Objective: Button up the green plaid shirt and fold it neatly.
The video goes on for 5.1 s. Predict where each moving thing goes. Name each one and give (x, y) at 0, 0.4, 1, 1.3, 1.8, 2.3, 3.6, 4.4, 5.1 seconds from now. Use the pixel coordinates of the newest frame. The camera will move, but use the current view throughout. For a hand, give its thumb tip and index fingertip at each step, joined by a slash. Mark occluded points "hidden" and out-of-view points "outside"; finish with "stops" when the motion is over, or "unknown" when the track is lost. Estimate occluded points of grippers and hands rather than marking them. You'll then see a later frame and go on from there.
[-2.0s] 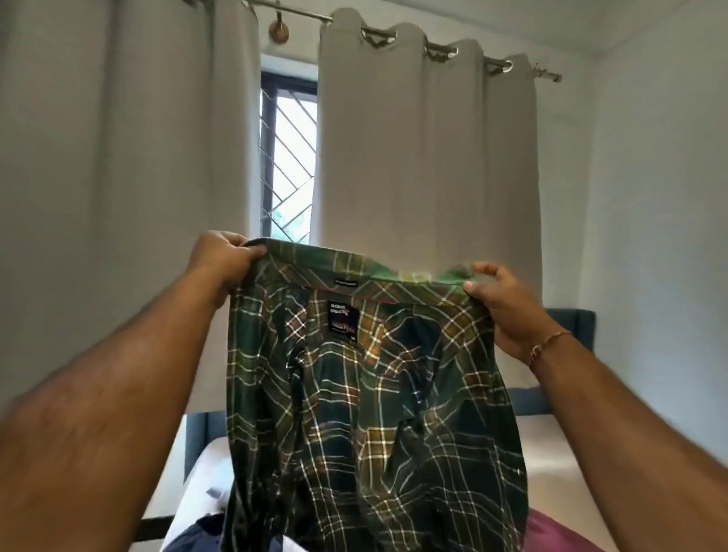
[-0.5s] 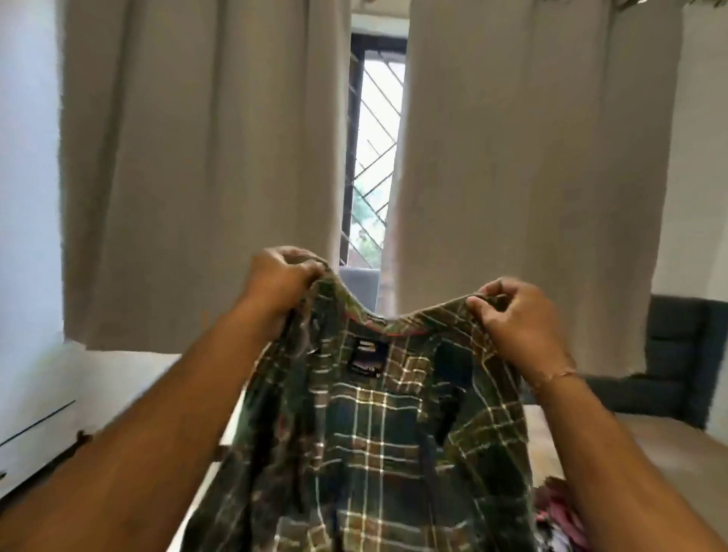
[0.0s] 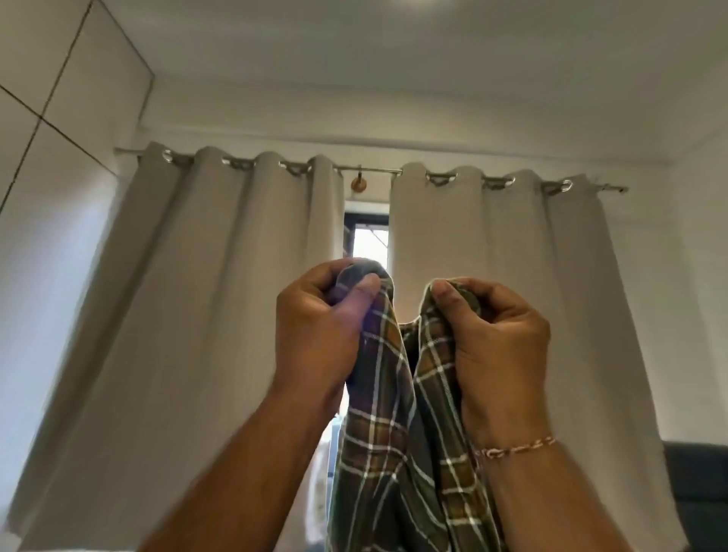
green plaid shirt: (404, 438) (520, 286) hidden hidden hidden hidden hidden hidden hidden
left hand: (376, 280)/(376, 267) (522, 52)/outside outside outside outside outside outside outside outside
right hand: (433, 287)/(440, 290) (559, 93)/(541, 58) outside outside outside outside outside outside outside

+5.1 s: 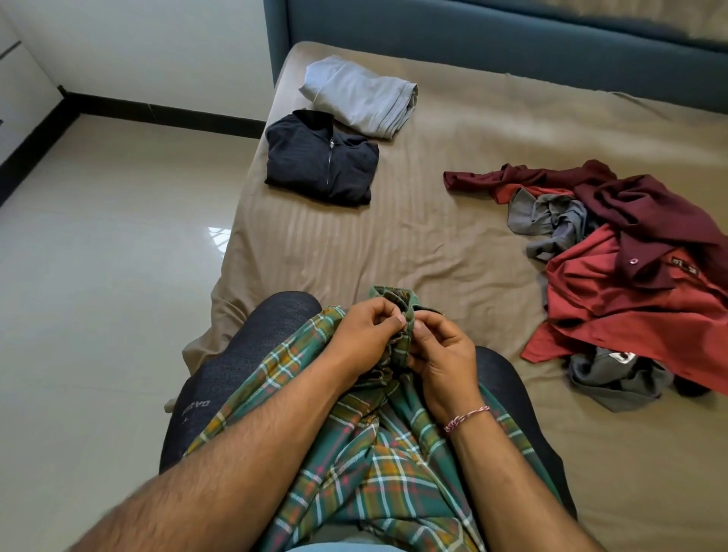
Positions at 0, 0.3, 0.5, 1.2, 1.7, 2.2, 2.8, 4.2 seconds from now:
left hand: (405, 317)/(404, 325) (400, 320)/(399, 323) (396, 317)/(402, 323) (398, 320)/(400, 327) (395, 323)/(393, 339) (388, 339)/(379, 346) (389, 340)/(388, 350) (405, 322)/(400, 320)
right hand: (413, 323)/(411, 316) (408, 327)/(409, 319) (406, 327)/(408, 321) (405, 330)/(404, 321) (400, 336)/(403, 328) (393, 349)/(391, 342) (395, 354)/(399, 352) (415, 334)/(406, 323)

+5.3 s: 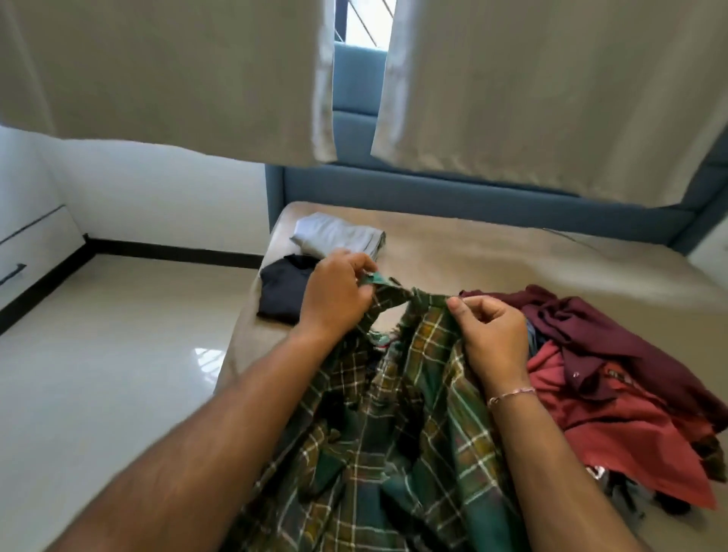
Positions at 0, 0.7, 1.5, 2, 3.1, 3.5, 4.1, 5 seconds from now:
green plaid shirt: (381, 438) outside outside outside outside outside outside outside
left hand: (365, 286)/(374, 277) (379, 452)/(384, 456) (381, 449)/(374, 449) (377, 447)/(378, 448) (371, 450)/(378, 457) (375, 445)/(380, 457) (344, 421)/(345, 422) (360, 440)/(370, 429)
right hand: (451, 301)/(452, 314) (395, 458)/(396, 444) (389, 453)/(394, 448) (389, 461)/(394, 448) (378, 466)/(377, 450) (393, 452)/(387, 447) (416, 428)/(422, 437) (402, 462)/(398, 463)

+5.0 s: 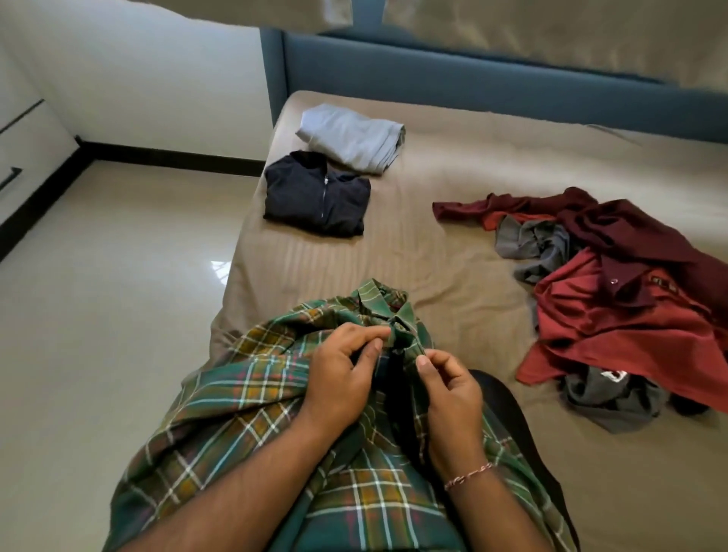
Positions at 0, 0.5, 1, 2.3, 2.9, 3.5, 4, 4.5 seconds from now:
green plaid shirt: (355, 444) (350, 454) (348, 450) (347, 449) (343, 447) (348, 446) (339, 449) (359, 419)
left hand: (376, 338)/(388, 327) (393, 352)/(398, 337) (392, 351)/(395, 343) (391, 357)/(398, 342) (381, 368)/(400, 357) (391, 353)/(383, 378) (387, 334)/(385, 352) (332, 257)/(345, 254)
right hand: (419, 360)/(416, 361) (410, 364)/(411, 358) (409, 363)/(410, 354) (392, 376)/(393, 360) (390, 385)/(394, 384) (403, 365)/(394, 357) (386, 379)/(390, 381) (443, 313)/(442, 322)

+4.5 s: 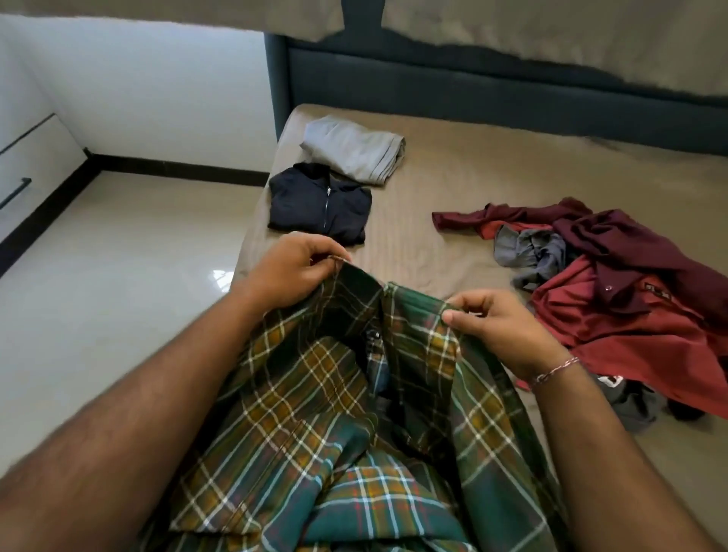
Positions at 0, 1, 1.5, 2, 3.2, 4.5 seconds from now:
green plaid shirt: (362, 421) (353, 439) (362, 428) (355, 449) (352, 459) (354, 457)
left hand: (335, 264)/(348, 262) (366, 321)/(369, 313) (383, 280)/(391, 279) (390, 352)/(394, 339) (383, 369)/(388, 358) (383, 379)/(391, 355)
right hand: (442, 318)/(441, 327) (432, 352)/(431, 353) (442, 307)/(436, 319) (409, 365)/(412, 369) (403, 370)/(400, 366) (388, 387)/(386, 372)

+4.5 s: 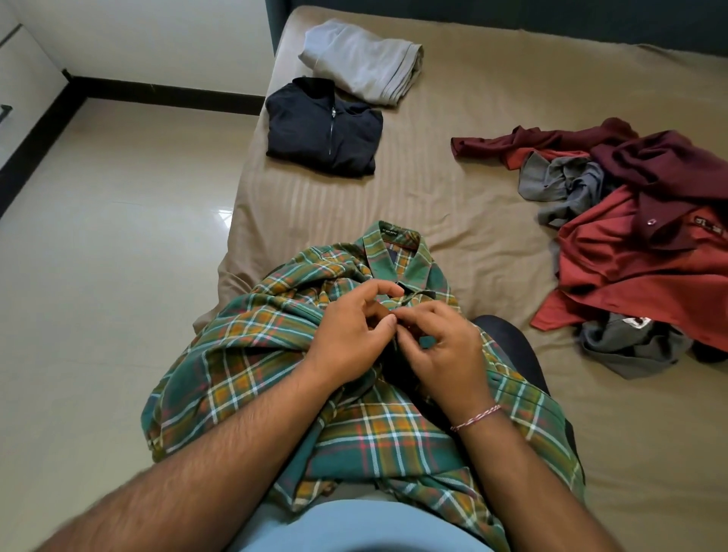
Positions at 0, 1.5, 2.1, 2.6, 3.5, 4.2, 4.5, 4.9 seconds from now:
green plaid shirt: (362, 393) (453, 211) (414, 235) (387, 238) (355, 300) (336, 326) (337, 313) (322, 322)
left hand: (393, 317)/(402, 292) (449, 165)/(457, 120) (388, 169)/(394, 166) (375, 116)/(372, 118) (354, 301)/(356, 294) (337, 317)/(344, 298) (351, 333)/(347, 317) (345, 324)/(342, 315)
right hand: (398, 325)/(397, 310) (475, 158)/(467, 159) (459, 197)/(460, 207) (460, 185)/(461, 189) (385, 306)/(386, 315) (356, 316)/(355, 310) (356, 333)/(358, 323) (357, 327)/(355, 320)

